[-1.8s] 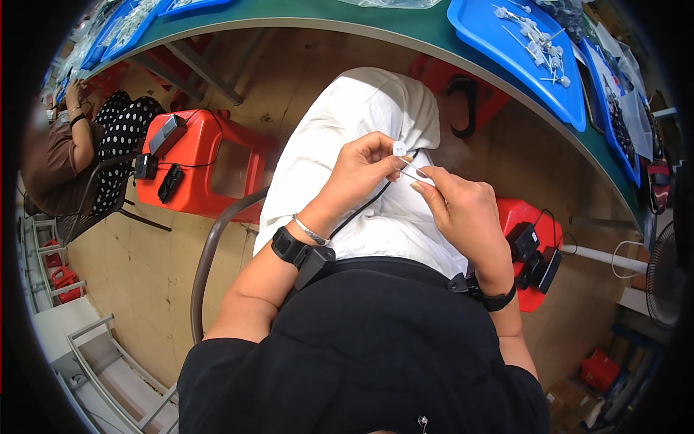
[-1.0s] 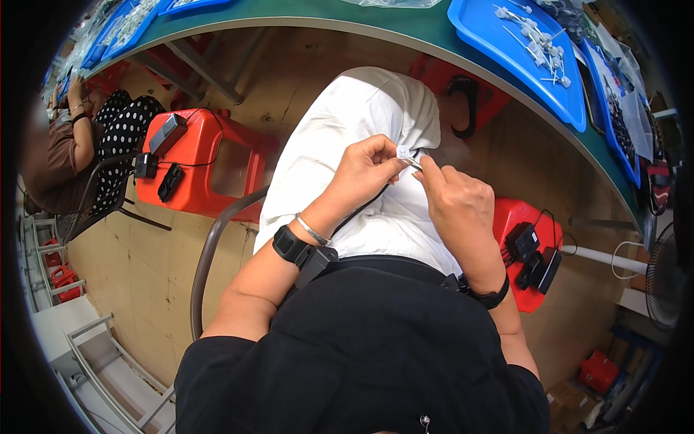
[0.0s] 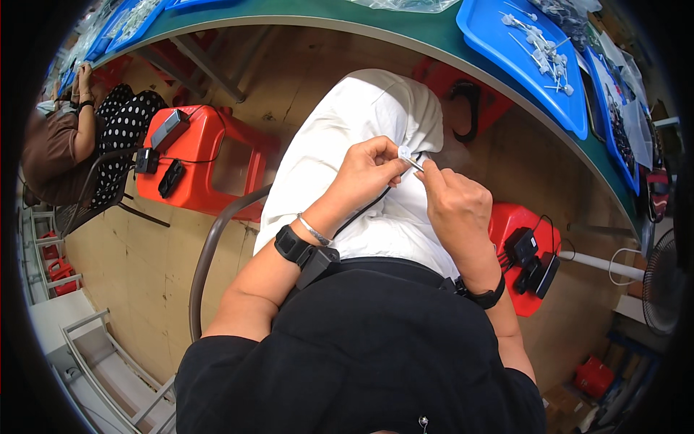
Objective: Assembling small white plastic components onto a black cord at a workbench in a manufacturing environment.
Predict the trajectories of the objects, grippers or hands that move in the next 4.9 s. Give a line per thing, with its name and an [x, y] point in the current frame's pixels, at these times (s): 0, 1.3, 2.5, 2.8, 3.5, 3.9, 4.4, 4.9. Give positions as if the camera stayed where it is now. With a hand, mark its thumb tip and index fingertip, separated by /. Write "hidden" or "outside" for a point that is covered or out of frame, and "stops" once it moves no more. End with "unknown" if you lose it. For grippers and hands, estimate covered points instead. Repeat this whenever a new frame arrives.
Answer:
right hand: [421, 176]/[430, 165] [418, 178]/[428, 169] [423, 179]/[423, 196] [424, 180]/[421, 197] [424, 182]/[426, 197] [424, 183]/[430, 194] [425, 182]/[429, 186] [425, 176]/[433, 173]

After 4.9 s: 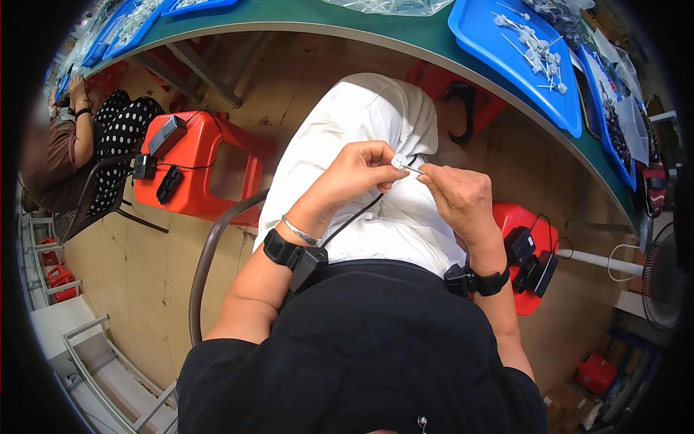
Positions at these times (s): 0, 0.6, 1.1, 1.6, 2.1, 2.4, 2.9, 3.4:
left hand: [406, 171]/[400, 172] [403, 172]/[398, 172] [402, 174]/[398, 174] [402, 175]/[399, 175] [399, 165]/[400, 160] [400, 167]/[400, 162] [400, 162]/[399, 159] [397, 155]/[395, 151]
right hand: [420, 178]/[428, 175] [418, 183]/[431, 180] [420, 181]/[433, 175] [419, 182]/[428, 167] [419, 184]/[426, 161] [419, 184]/[425, 164] [417, 180]/[424, 161] [432, 170]/[437, 152]

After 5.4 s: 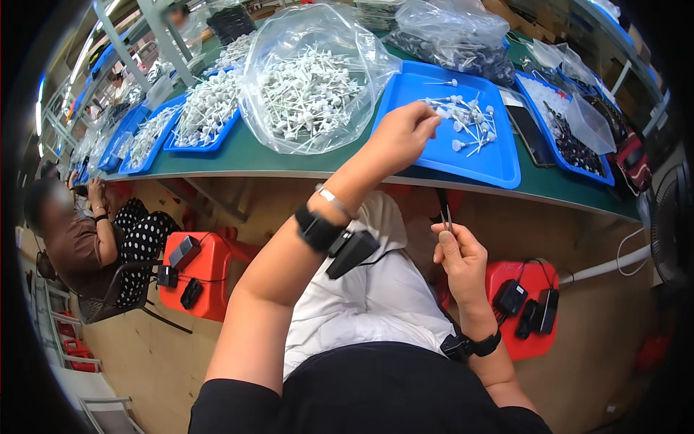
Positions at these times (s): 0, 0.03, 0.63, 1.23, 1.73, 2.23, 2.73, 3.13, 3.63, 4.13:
metal tweezers: [447, 219] [447, 219] [386, 260] [381, 266] stops
white plastic stemmed component: [441, 113] [436, 116] [367, 252] [370, 258] [369, 257] [370, 257] [369, 256] [371, 257] [364, 253] [369, 258]
left hand: [437, 126]/[433, 126] [432, 129]/[428, 130] [366, 259]/[373, 248] stops
right hand: [438, 234]/[431, 229] [438, 234]/[430, 230] [387, 268]/[388, 258] [385, 275]/[388, 266] [384, 274]/[387, 265] [386, 277]/[392, 274] [385, 278]/[390, 274] [384, 277]/[389, 274] [381, 280]/[389, 279] [386, 277]/[390, 280]

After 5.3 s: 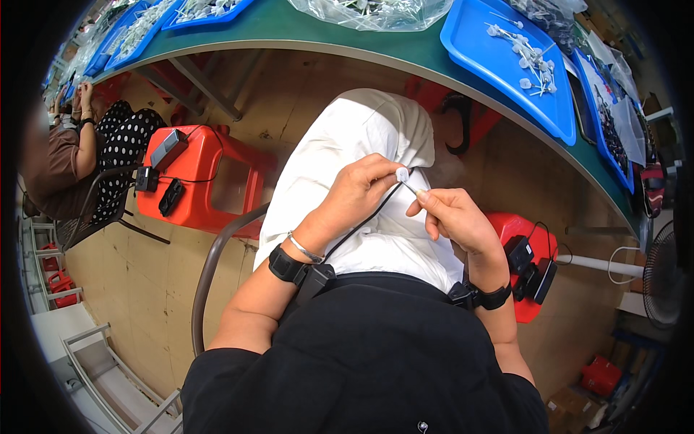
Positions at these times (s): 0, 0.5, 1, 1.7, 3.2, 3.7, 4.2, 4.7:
right hand: [418, 192]/[409, 218] [416, 191]/[413, 204] [416, 196]/[426, 198] [416, 195]/[431, 193] [418, 194]/[428, 208] [421, 194]/[420, 209] [419, 195]/[416, 215] [419, 198]/[420, 209]

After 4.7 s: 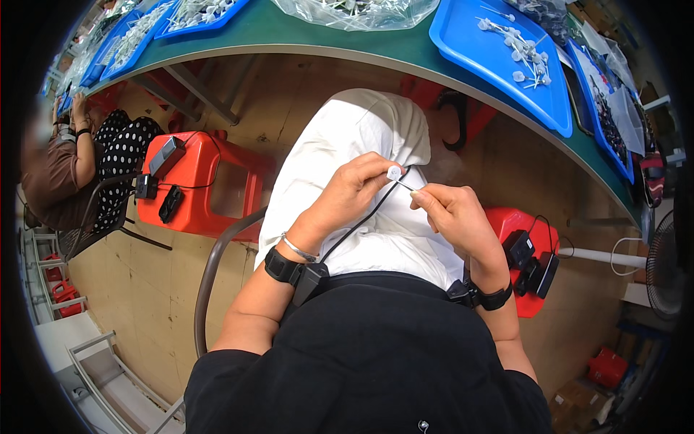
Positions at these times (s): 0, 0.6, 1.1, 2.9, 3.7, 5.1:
right hand: [415, 197]/[417, 208] [414, 196]/[414, 217] [414, 196]/[413, 217] [416, 198]/[430, 209] [411, 190]/[419, 189] [415, 186]/[432, 194]

